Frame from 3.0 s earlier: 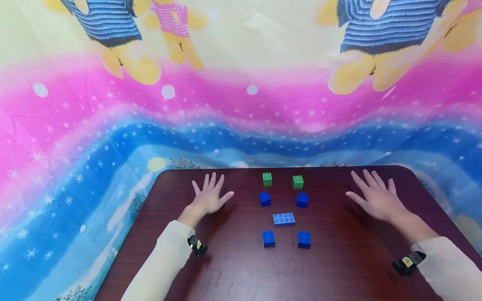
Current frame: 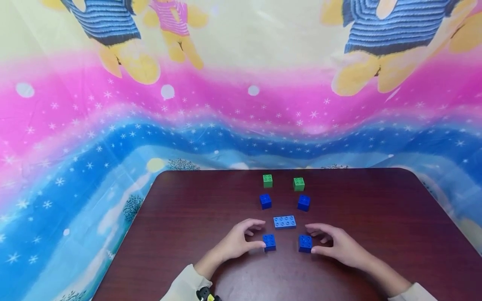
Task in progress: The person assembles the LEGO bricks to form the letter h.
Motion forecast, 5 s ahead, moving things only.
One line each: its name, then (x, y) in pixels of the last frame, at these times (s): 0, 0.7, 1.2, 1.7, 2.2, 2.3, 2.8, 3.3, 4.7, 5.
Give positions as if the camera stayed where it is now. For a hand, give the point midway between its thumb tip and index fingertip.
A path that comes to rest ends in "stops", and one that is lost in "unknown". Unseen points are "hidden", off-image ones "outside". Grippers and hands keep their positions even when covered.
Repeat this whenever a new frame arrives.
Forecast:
dark blue square brick: (305, 243) (305, 243) (305, 242) (302, 241) (294, 238) (291, 237) (279, 237) (275, 236) (271, 236) (270, 235)
left hand: (268, 235) (273, 243) stops
right hand: (311, 238) (308, 241) (307, 241) (304, 239) (296, 236) (293, 236) (281, 236) (276, 235) (272, 235) (272, 234)

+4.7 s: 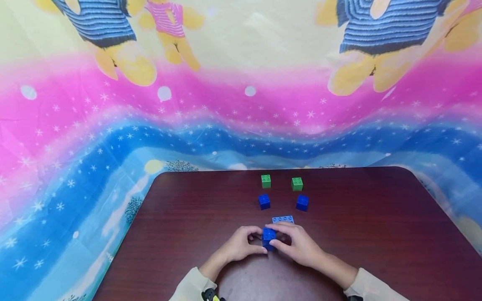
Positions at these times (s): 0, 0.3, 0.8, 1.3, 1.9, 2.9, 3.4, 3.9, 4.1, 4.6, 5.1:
dark blue square brick: (268, 247) (268, 247) (267, 246) (267, 246) (266, 247) (266, 245) (265, 246) (256, 245) (250, 245) (235, 242) (228, 240)
dark blue square brick: (269, 236) (269, 235) (267, 236) (267, 236) (267, 236) (267, 236) (265, 236) (254, 235) (248, 234) (233, 231) (225, 230)
left hand: (270, 244) (270, 245) (270, 246) (270, 246) (270, 245) (270, 246) (268, 245) (255, 244) (249, 243) (235, 240) (227, 235)
right hand: (270, 235) (270, 234) (269, 235) (268, 238) (268, 238) (269, 238) (268, 239) (277, 236) (283, 234) (299, 223) (313, 203)

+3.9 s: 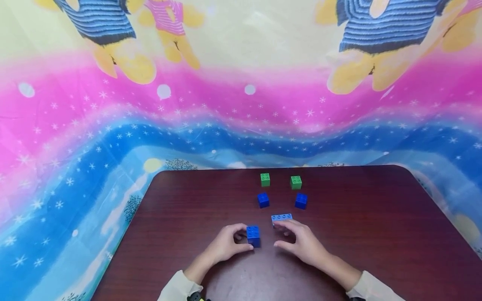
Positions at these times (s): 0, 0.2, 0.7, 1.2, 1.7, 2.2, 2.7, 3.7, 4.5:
dark blue square brick: (255, 243) (250, 243) (235, 240) (228, 238) stops
dark blue square brick: (253, 233) (247, 232) (232, 229) (225, 229) stops
left hand: (255, 242) (249, 241) (234, 238) (227, 233) (225, 213) (247, 203) (261, 198) (263, 195) (266, 200)
right hand: (277, 234) (282, 232) (298, 221) (312, 201) (309, 199) (306, 199) stops

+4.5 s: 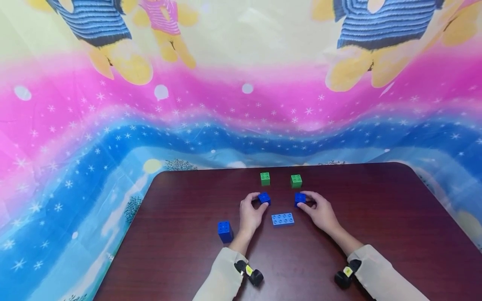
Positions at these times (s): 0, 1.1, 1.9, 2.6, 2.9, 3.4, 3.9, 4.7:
dark blue square brick: (264, 199) (264, 207) (263, 223) (267, 237) (272, 241) (279, 242) (284, 240) (286, 240)
dark blue square brick: (300, 199) (300, 200) (305, 206) (313, 215) (317, 215) (314, 220) (303, 226) (294, 233)
left hand: (266, 199) (265, 208) (264, 224) (268, 239) (273, 244) (280, 244) (286, 242) (290, 242)
right hand: (303, 199) (303, 199) (308, 205) (316, 213) (321, 213) (316, 218) (306, 225) (296, 233)

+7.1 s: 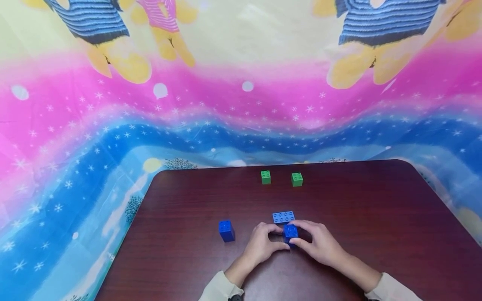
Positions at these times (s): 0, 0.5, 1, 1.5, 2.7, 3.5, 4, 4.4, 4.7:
dark blue square brick: (228, 237) (228, 237) (228, 237) (228, 237) (228, 237) (228, 237) (230, 236) (241, 239) (249, 239)
dark blue square brick: (226, 227) (226, 227) (226, 227) (226, 227) (226, 227) (226, 227) (227, 226) (237, 229) (246, 230)
left hand: (290, 240) (290, 240) (289, 241) (285, 239) (234, 256) (224, 228) (229, 229) (239, 233) (247, 234)

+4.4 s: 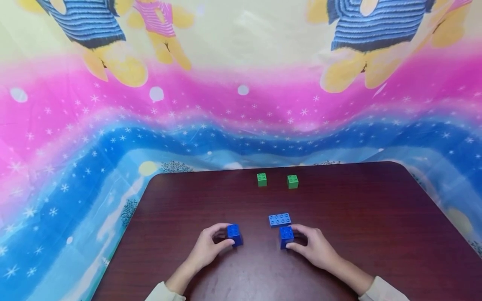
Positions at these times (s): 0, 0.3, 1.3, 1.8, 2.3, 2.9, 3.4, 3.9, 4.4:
dark blue square brick: (237, 241) (245, 241) (261, 243) stops
dark blue square brick: (233, 232) (242, 232) (258, 233) stops
left hand: (236, 235) (244, 236) (261, 238) (263, 239) stops
right hand: (289, 238) (287, 238) (282, 238) (280, 238) (279, 238) (292, 229) (291, 217) (285, 217) (284, 220)

